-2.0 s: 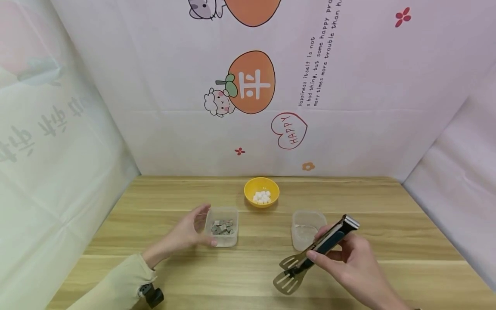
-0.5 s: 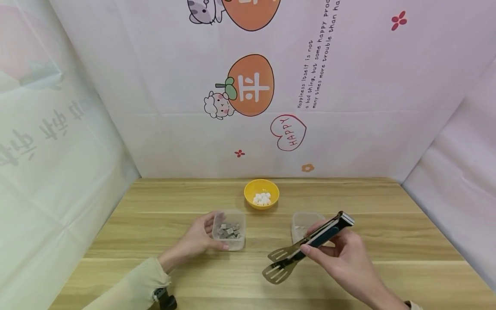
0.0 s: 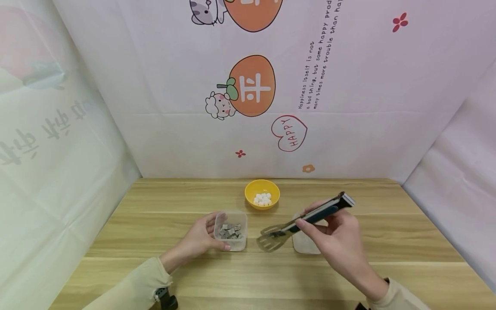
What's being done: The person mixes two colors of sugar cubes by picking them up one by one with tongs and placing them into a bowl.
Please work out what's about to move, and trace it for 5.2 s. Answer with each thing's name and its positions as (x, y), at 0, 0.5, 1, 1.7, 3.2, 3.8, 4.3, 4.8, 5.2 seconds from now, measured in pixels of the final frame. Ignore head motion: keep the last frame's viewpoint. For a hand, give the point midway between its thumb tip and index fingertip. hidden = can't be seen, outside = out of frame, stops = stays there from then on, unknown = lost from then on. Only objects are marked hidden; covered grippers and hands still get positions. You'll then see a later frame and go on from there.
metal tongs with dark green grips: (305, 221) (269, 197) (248, 202) (241, 205) (287, 167) (288, 169) (282, 166) (253, 190) (240, 208)
right hand: (305, 216) (272, 194) (251, 196) (242, 203) (292, 160) (293, 164) (285, 162) (255, 187) (241, 206)

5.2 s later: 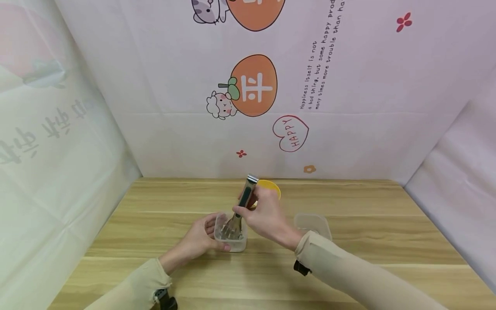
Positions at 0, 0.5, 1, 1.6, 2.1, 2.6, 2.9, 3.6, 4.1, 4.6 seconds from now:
metal tongs with dark green grips: (241, 208) (238, 211) (239, 211) (244, 207) (261, 185) (281, 171) (286, 172) (286, 170) (255, 192) (241, 208)
brown sugar cube: hidden hidden hidden hidden (235, 217) (254, 197) (260, 197) hidden hidden hidden
right hand: (242, 206) (237, 213) (238, 213) (245, 203) (265, 179) (286, 164) (291, 164) (289, 165) (257, 188) (241, 208)

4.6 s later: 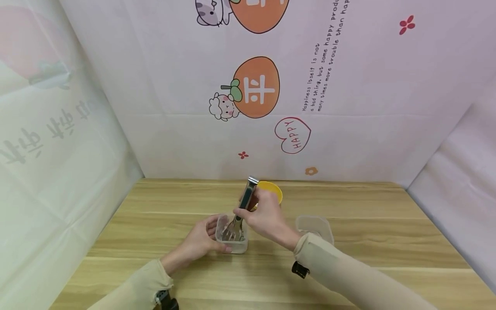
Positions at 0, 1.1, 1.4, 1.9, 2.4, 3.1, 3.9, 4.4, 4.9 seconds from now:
metal tongs with dark green grips: (243, 209) (238, 212) (239, 212) (250, 203) (269, 183) (290, 171) (280, 172) (248, 204) (241, 211)
brown sugar cube: hidden hidden hidden hidden (239, 214) (267, 199) (269, 206) stops
right hand: (242, 209) (238, 214) (238, 213) (252, 198) (275, 176) (295, 166) (283, 168) (248, 200) (240, 211)

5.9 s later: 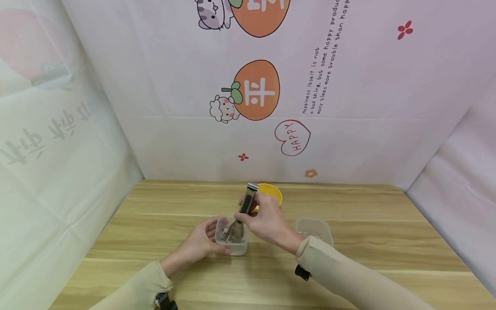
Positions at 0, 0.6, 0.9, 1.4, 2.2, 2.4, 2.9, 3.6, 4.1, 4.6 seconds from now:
metal tongs with dark green grips: (243, 213) (245, 209) (251, 202) (268, 186) (298, 173) (298, 174) (288, 175) (252, 207) (246, 212) (246, 212)
brown sugar cube: hidden hidden hidden (238, 217) (270, 198) (267, 202) hidden hidden hidden hidden
right hand: (242, 212) (245, 207) (253, 198) (273, 179) (303, 167) (304, 169) (292, 171) (253, 203) (246, 211) (246, 210)

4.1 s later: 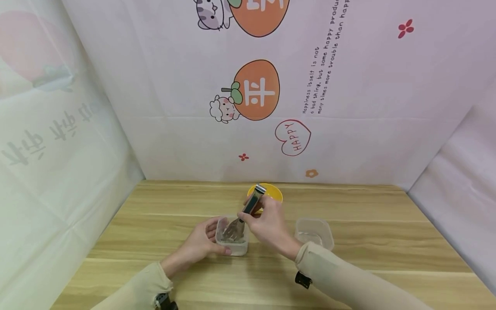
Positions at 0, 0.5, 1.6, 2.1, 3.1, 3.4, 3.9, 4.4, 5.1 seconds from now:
metal tongs with dark green grips: (246, 212) (246, 212) (242, 214) (246, 210) (281, 176) (291, 175) (290, 175) (262, 187) (242, 211)
brown sugar cube: hidden hidden hidden hidden (252, 204) (265, 201) (266, 204) hidden hidden
right hand: (246, 211) (246, 210) (242, 214) (247, 206) (285, 171) (296, 169) (294, 169) (264, 182) (242, 209)

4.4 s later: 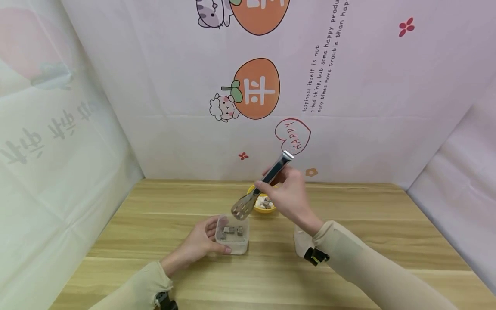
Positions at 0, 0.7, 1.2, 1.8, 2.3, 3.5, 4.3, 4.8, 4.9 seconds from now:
metal tongs with dark green grips: (262, 186) (242, 210) (242, 209) (244, 209) (254, 194) (286, 175) (253, 197) (243, 210) (242, 211)
brown sugar cube: hidden hidden hidden hidden (234, 225) (262, 201) hidden hidden hidden
right hand: (265, 181) (242, 208) (241, 208) (243, 207) (256, 190) (290, 168) (255, 192) (243, 210) (242, 211)

